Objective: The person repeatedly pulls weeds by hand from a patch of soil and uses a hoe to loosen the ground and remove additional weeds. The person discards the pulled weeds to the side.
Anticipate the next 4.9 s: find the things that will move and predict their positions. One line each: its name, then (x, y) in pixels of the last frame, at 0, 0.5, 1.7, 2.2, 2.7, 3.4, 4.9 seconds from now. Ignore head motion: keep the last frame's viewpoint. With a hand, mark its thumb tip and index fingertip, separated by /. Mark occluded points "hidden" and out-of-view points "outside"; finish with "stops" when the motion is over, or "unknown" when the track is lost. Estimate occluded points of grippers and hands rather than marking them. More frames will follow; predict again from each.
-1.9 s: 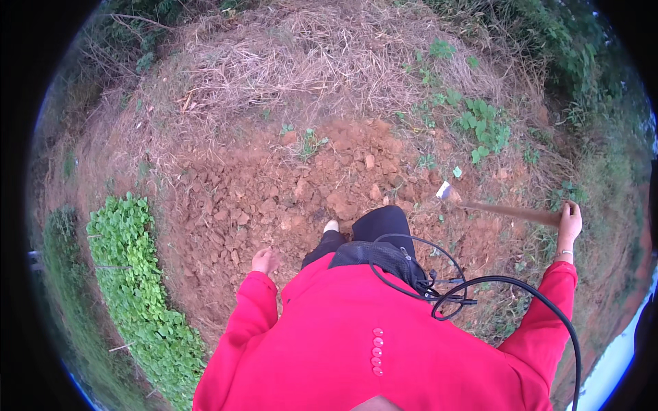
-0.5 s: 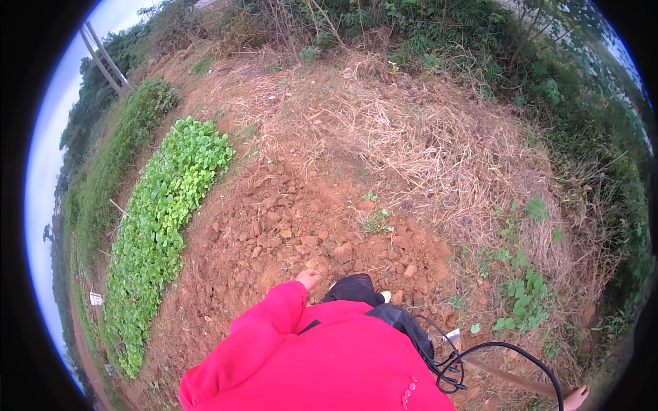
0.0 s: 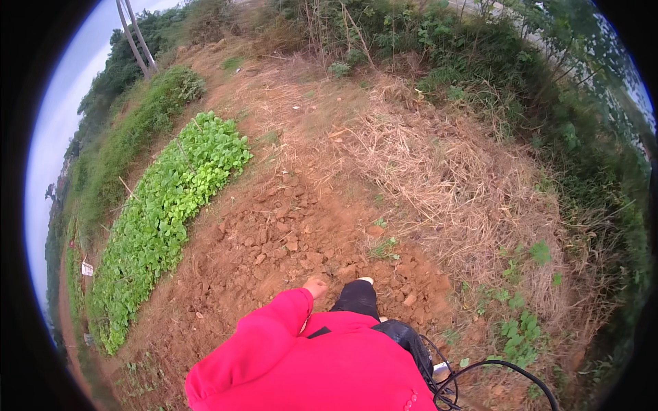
left hand: (326, 287)/(325, 286) (327, 268)/(328, 267) (323, 264)/(322, 264) (322, 256)/(320, 265) (325, 254)/(322, 263) (324, 258)/(324, 258) (338, 232)/(337, 234)

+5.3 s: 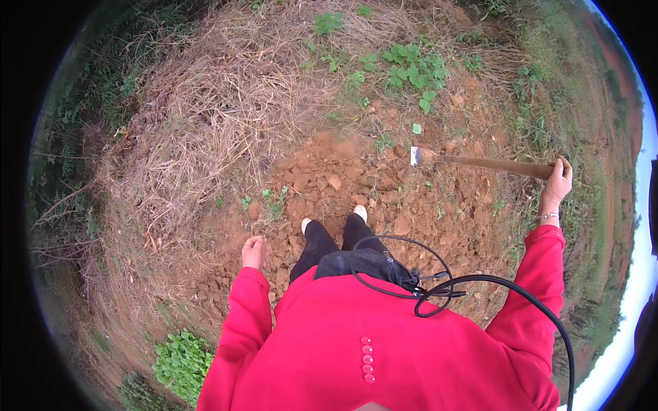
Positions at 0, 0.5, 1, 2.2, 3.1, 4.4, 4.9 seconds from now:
wooden-handled hoe: (483, 162) (431, 138) (394, 178) (438, 107) (399, 55) outside (368, 28)
left hand: (259, 239)/(259, 237) (382, 163)/(379, 131) (349, 192)/(346, 189) (464, 46)/(478, 41) outside unknown
right hand: (559, 160)/(558, 156) (372, 156)/(370, 128) (413, 171)/(412, 174) (435, 135)/(431, 137) (406, 95)/(405, 98) outside (359, 29)/(354, 34)

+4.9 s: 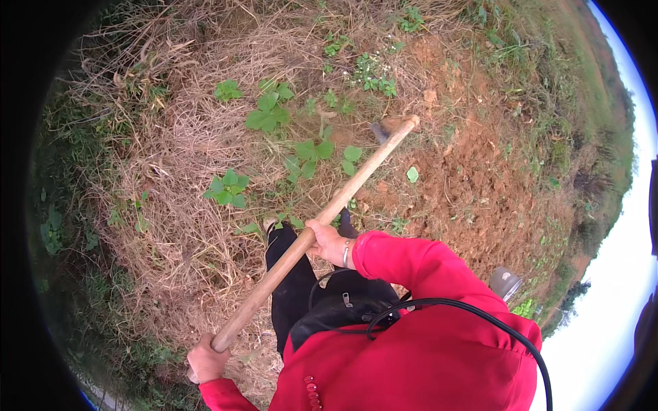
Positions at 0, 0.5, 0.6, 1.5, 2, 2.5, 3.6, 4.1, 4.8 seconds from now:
wooden-handled hoe: (321, 221) (393, 185) (361, 196) (383, 184) (275, 240) (399, 187) (368, 230) (285, 250) (317, 231)
left hand: (223, 347)/(214, 341) (327, 272)/(317, 260) (283, 300)/(273, 288) (313, 286)/(304, 277) (240, 387)/(230, 379) (316, 283)/(309, 271) (277, 312)/(271, 297) (192, 351)/(182, 334) (205, 387)/(178, 367)
right hand: (306, 222)/(306, 226) (397, 165)/(396, 169) (352, 190)/(349, 194) (379, 172)/(378, 177) (252, 261)/(254, 261) (393, 177)/(391, 181) (369, 214)/(366, 217) (286, 229)/(280, 234) (291, 225)/(285, 233)

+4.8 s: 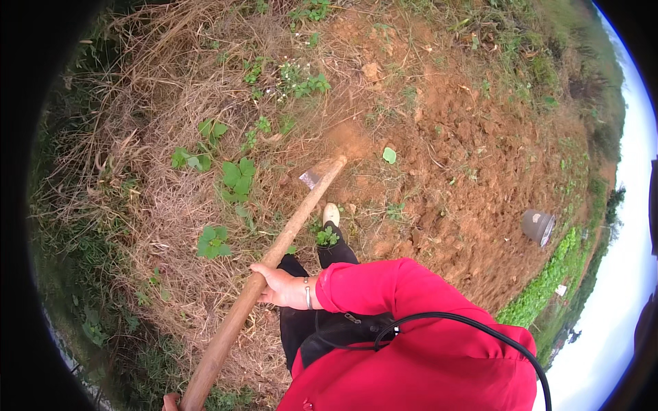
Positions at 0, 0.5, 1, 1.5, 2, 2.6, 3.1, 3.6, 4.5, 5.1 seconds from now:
wooden-handled hoe: (267, 265) (420, 156) (335, 226) (394, 183) (286, 269) (337, 220) (402, 164) (353, 233) (246, 301) (249, 316)
left hand: outside/(175, 399) (349, 266)/(337, 248) (283, 375)/(272, 370) (320, 310)/(308, 295) outside/(234, 404) (273, 354)/(263, 344) (354, 275)/(342, 261) (265, 361)/(252, 348) outside/(183, 398) outside
right hand: (251, 265)/(253, 272) (416, 140)/(414, 145) (307, 254)/(307, 257) (375, 189)/(375, 192) (261, 300)/(262, 301) (310, 245)/(311, 246) (393, 155)/(391, 159) (329, 243)/(329, 246) (243, 284)/(245, 286) (240, 300)/(241, 304)

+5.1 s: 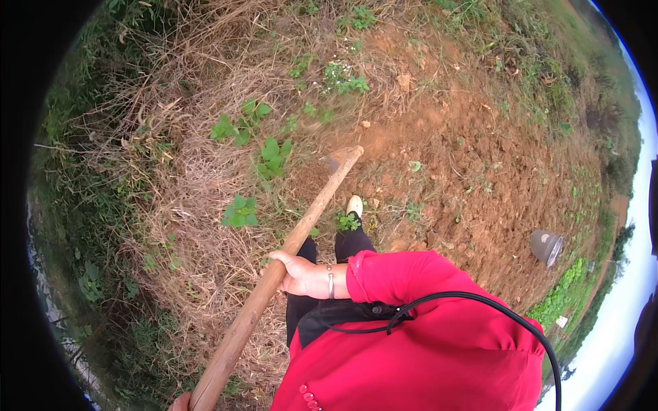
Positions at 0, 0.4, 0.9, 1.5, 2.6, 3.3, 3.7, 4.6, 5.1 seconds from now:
wooden-handled hoe: (282, 262) (379, 195) (306, 223) (258, 263) (296, 215) (337, 217) (388, 208) (266, 273) (399, 265)
left hand: outside/(189, 396) (286, 322)/(274, 311) (264, 348)/(251, 339) (238, 408)/(221, 397) (226, 345)/(212, 332) (237, 360)/(225, 347) (286, 313)/(280, 303) unknown
right hand: (270, 253)/(268, 260) (363, 194)/(362, 198) (298, 216)/(301, 220) (252, 263)/(255, 265) (298, 202)/(297, 207) (340, 203)/(340, 206) (399, 184)/(400, 188) (264, 257)/(261, 263) (403, 241)/(397, 243)

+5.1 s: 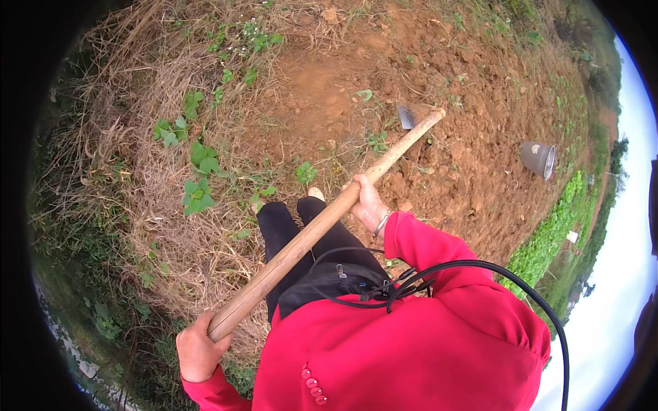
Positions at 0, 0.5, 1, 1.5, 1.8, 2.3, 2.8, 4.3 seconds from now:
wooden-handled hoe: (342, 203) (307, 247) (321, 236) (262, 249) (217, 340) (271, 285) (277, 264) (223, 355)
left hand: (229, 340)/(213, 320) outside/(199, 397) (257, 367)/(242, 356) (262, 370)/(251, 367) outside (285, 404)/(273, 401) (287, 391)/(274, 386) outside
right hand: (353, 175)/(349, 180) (302, 221)/(296, 228) (331, 196)/(331, 201) (271, 201)/(275, 203) (216, 314)/(222, 317) (273, 248)/(279, 250) (279, 230)/(282, 233) (223, 313)/(228, 316)

